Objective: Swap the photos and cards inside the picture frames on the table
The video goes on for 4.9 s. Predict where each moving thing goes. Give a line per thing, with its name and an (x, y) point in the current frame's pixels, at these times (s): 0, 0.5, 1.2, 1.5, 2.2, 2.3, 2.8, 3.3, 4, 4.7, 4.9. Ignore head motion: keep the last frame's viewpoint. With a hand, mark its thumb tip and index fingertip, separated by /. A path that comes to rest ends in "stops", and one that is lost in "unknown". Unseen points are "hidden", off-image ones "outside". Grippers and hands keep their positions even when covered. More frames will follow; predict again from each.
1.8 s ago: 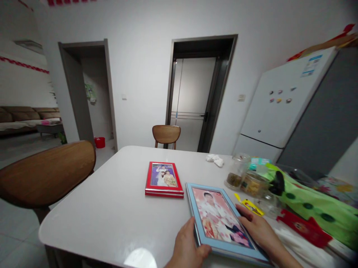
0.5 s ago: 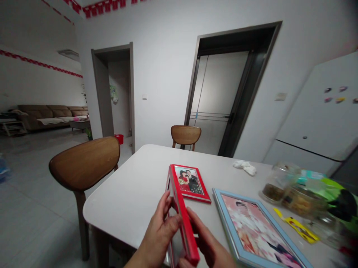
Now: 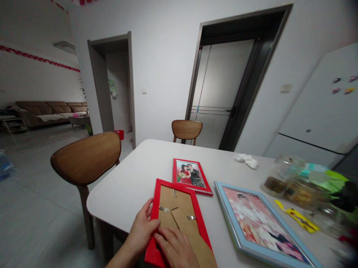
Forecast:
red picture frame: (180, 223) (185, 229) (183, 232) (182, 231) (183, 231) (183, 232) (182, 232) (183, 232) (186, 234) (190, 231) (191, 231)
brown backing board with clips: (180, 220) (184, 223) (181, 227) (180, 225) (179, 227) (180, 228) (178, 227) (180, 227) (144, 208) (128, 209) (128, 209)
purple wedding photo with cream card: hidden hidden hidden hidden hidden hidden hidden hidden (186, 230) (190, 228) (191, 224)
left hand: (161, 221)/(158, 197) (158, 223)/(159, 201) (159, 224)/(160, 202) (159, 225)/(159, 203) (159, 225)/(161, 204) (159, 225)/(160, 203) (159, 226)/(160, 204) (161, 224)/(159, 203) (133, 200)/(134, 204) (154, 221)/(154, 202) (195, 267)/(186, 221)
right hand: (158, 267)/(152, 235) (169, 264)/(160, 240) (196, 215)/(190, 212) (168, 213)/(166, 214) (178, 199)/(176, 194) (179, 201)/(176, 194) (184, 250)/(177, 247) (188, 231)/(181, 216) (198, 219)/(197, 208) (209, 216)/(210, 199) (210, 212)/(213, 200)

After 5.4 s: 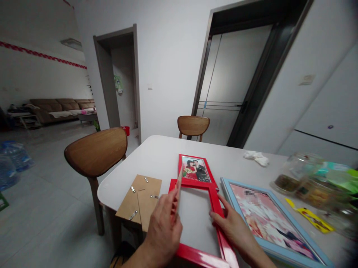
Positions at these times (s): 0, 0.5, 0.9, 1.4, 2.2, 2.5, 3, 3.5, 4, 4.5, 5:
brown backing board with clips: (140, 200) (140, 200) (140, 200) (140, 200) (140, 200) (140, 200) (140, 200) (133, 199) (189, 220) (191, 215) (193, 215)
purple wedding photo with cream card: (178, 192) (162, 207) (165, 208) (162, 187) (198, 219) (196, 219) (192, 219) (194, 219) hidden hidden hidden
left hand: (174, 221)/(177, 193) (147, 217)/(143, 199) (150, 234)/(157, 208) (157, 205)/(161, 190) (191, 262)/(188, 224) outside/(189, 229) (172, 251)/(172, 215) (128, 219)/(134, 202) (186, 252)/(185, 225) (186, 252)/(185, 225) outside/(181, 237)
right hand: (211, 208)/(215, 192) (212, 215)/(210, 202) (192, 208)/(191, 193) (178, 193)/(182, 180) (207, 205)/(203, 189) (206, 201)/(201, 193) (196, 204)/(195, 196) (146, 221)/(145, 205) (214, 247)/(205, 229) (205, 243)/(198, 229) (200, 267)/(188, 242)

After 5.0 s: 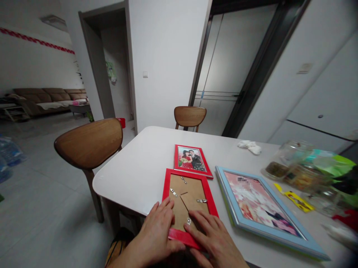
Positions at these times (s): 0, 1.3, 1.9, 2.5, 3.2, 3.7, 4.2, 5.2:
red picture frame: (189, 207) (187, 204) (189, 208) (190, 208) (188, 206) (188, 208) (188, 209) (254, 183)
left hand: (182, 253)/(177, 222) (178, 250)/(172, 227) (178, 251)/(173, 225) (179, 250)/(174, 224) (179, 251)/(174, 222) (179, 252)/(173, 222) (182, 257)/(180, 221) (250, 205)/(216, 172)
right hand: (194, 248)/(183, 226) (181, 222)/(181, 227) (199, 208)/(193, 206) (203, 200)/(201, 207) (171, 193)/(172, 200) (183, 176)/(184, 179) (186, 172)/(186, 176) (281, 190)/(268, 175)

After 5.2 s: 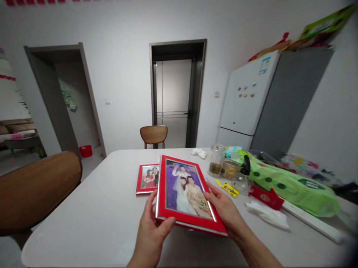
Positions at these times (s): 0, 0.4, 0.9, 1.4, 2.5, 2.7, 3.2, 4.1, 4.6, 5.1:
red picture frame: (186, 192) (207, 200) (199, 196) (202, 199) (202, 203) stops
red picture frame: (149, 179) (149, 179) (149, 179) (149, 179) (141, 221) (138, 202) (135, 215) (140, 224) (141, 225) (143, 226)
brown backing board with clips: hidden hidden hidden hidden hidden hidden (123, 216) (128, 222) stops
purple wedding photo with cream card: (186, 191) (205, 197) (198, 193) (202, 196) (203, 202) stops
couple photo with white card: (149, 177) (149, 177) (149, 177) (149, 177) (142, 218) (135, 200) hidden hidden hidden hidden
left hand: (174, 216)/(158, 191) (195, 228)/(184, 204) (180, 227)/(171, 195) (185, 236)/(189, 211) (153, 259)/(152, 248) (132, 236)/(128, 217) (111, 246)/(105, 223) outside/(130, 247) outside/(126, 257) outside/(125, 257)
right hand: (203, 192)/(199, 180) (219, 195)/(216, 188) (201, 193)/(197, 184) (187, 224)/(184, 211) (165, 218)/(166, 205) (157, 213)/(158, 200) (138, 233)/(139, 216) (137, 245)/(133, 244) (126, 218)/(124, 218) (137, 202)/(139, 200)

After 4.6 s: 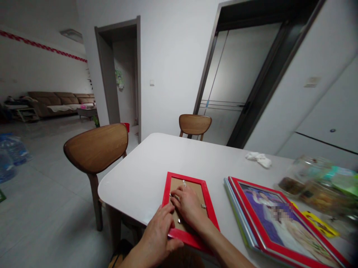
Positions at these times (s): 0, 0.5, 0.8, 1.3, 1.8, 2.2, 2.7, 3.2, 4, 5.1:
red picture frame: (189, 208) (189, 209) (190, 210) (190, 210) (188, 209) (191, 213) (193, 214) (196, 212) (202, 208) (194, 213)
brown backing board with clips: (189, 205) (189, 207) (189, 207) (189, 206) (186, 203) (189, 203) (159, 196) (147, 198) (142, 193) (142, 193)
couple photo with white card: hidden hidden hidden hidden hidden hidden (192, 209) (189, 199) (183, 179) (167, 200)
left hand: (180, 243)/(178, 231) (181, 247)/(177, 230) (180, 245)/(176, 229) (178, 245)/(176, 230) (178, 246)/(176, 229) (179, 238)/(177, 210) (146, 190)/(147, 186) (133, 193)/(133, 180) (180, 203)/(181, 180) (163, 224)/(172, 204)
right hand: (175, 196)/(172, 195) (184, 185)/(184, 184) (186, 184)/(183, 181) (206, 204)/(199, 202) (193, 217)/(193, 204) (198, 215)/(195, 202) (207, 208)/(207, 197) unknown

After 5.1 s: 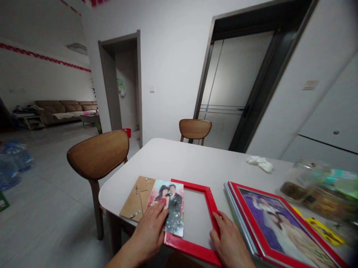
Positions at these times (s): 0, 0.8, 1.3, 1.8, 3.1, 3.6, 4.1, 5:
couple photo with white card: (167, 206) (197, 209) (195, 212) (192, 213) (188, 207) stops
left hand: (162, 230)/(171, 210) (178, 215)/(169, 195) (184, 240)/(183, 212) (196, 252)/(190, 224) unknown
right hand: (216, 227)/(214, 213) (209, 205)/(209, 190) (208, 206)/(205, 193) (203, 206)/(205, 197) unknown

